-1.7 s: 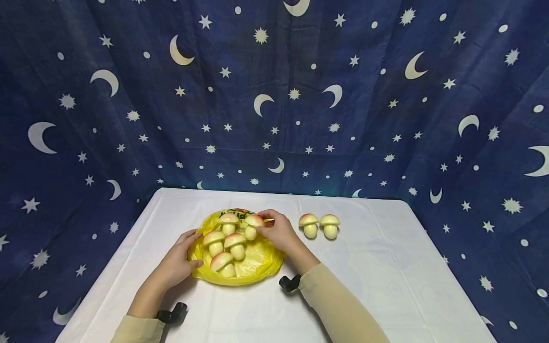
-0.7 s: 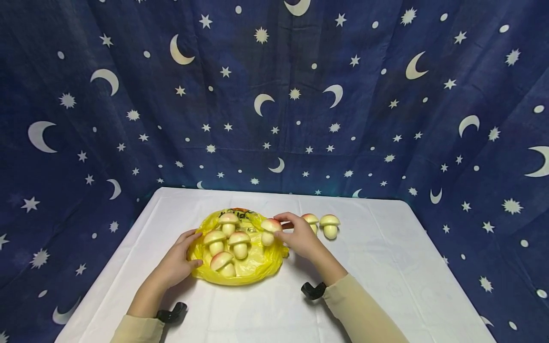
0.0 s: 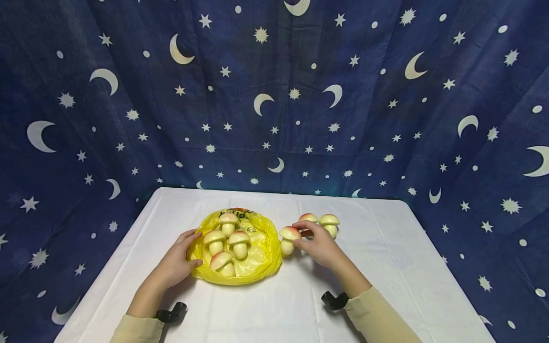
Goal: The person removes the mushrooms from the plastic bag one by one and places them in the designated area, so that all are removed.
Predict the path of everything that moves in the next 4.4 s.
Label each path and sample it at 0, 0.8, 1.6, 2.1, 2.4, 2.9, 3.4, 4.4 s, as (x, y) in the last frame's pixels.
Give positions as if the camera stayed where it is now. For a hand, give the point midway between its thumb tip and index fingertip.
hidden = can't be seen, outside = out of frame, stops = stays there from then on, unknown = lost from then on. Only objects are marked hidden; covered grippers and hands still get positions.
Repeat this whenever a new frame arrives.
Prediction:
cream mushroom with pink cap: (288, 239) (304, 248) (312, 249) stops
right hand: (294, 235) (310, 245) (317, 244) (319, 243) (320, 242) (324, 240) (324, 235) (308, 226)

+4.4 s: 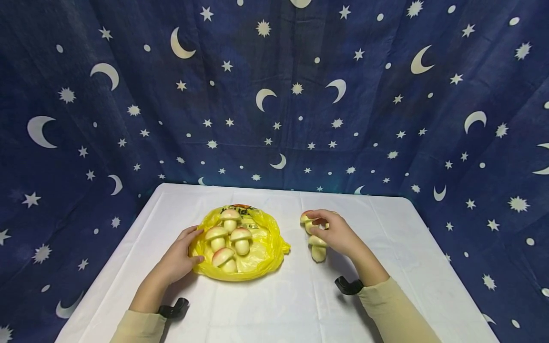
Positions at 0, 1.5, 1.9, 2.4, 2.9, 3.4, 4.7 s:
right hand: (310, 223) (266, 223) (256, 226) (250, 228) (244, 228) (240, 232) (248, 233)

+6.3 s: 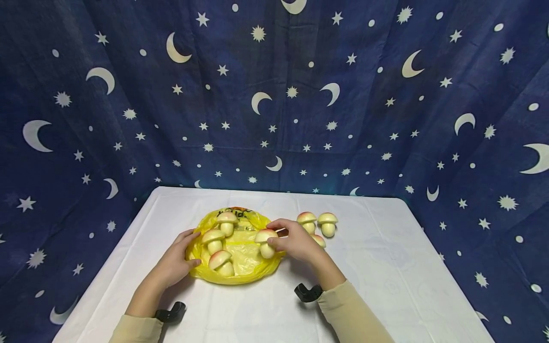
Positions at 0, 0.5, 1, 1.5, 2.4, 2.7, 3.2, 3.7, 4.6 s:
cream mushroom with pink cap: (267, 243) (278, 241) (291, 241) (302, 241) (327, 241) (337, 240) (342, 247) (342, 250) (335, 249)
right hand: (267, 236) (280, 235) (293, 235) (305, 235) (330, 234) (340, 232) (346, 241) (345, 244) (339, 242)

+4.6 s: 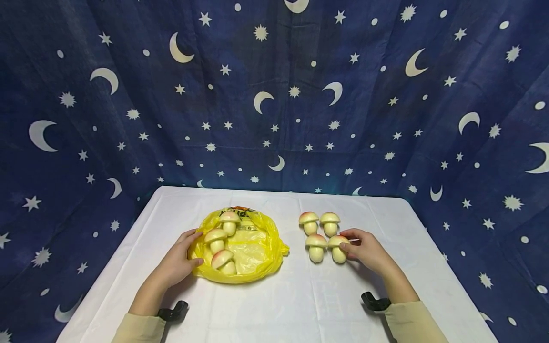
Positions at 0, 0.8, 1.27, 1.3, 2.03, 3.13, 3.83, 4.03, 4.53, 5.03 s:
right hand: (341, 242) (341, 242) (344, 241) (345, 241) (350, 236) (335, 217) (305, 218) (297, 220) (281, 226) (267, 234)

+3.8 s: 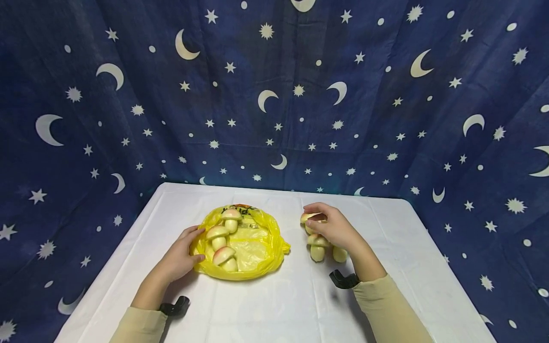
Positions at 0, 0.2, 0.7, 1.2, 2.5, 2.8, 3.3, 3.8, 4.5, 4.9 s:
cream mushroom with pink cap: (226, 258) (226, 258) (226, 258) (226, 258) (226, 258) (226, 258) (225, 259) (225, 259) (231, 252) (242, 248)
right hand: (307, 217) (299, 218) (283, 224) (269, 232) (233, 252) (227, 255) (223, 258) (224, 257) (232, 247) (242, 241)

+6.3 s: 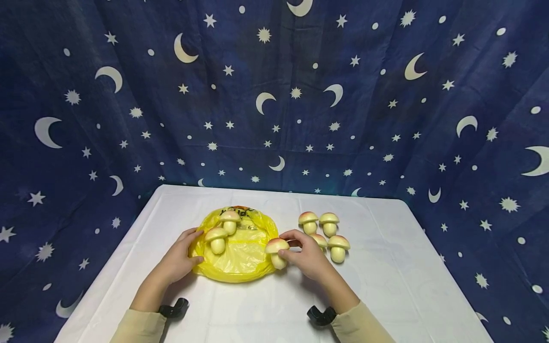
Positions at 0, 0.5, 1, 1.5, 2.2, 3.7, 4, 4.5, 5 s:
cream mushroom with pink cap: (278, 252) (289, 262) (295, 270) (301, 273) stops
right hand: (280, 247) (291, 256) (298, 264) (304, 266) (309, 265) (304, 245) (290, 239) (262, 236) (247, 235)

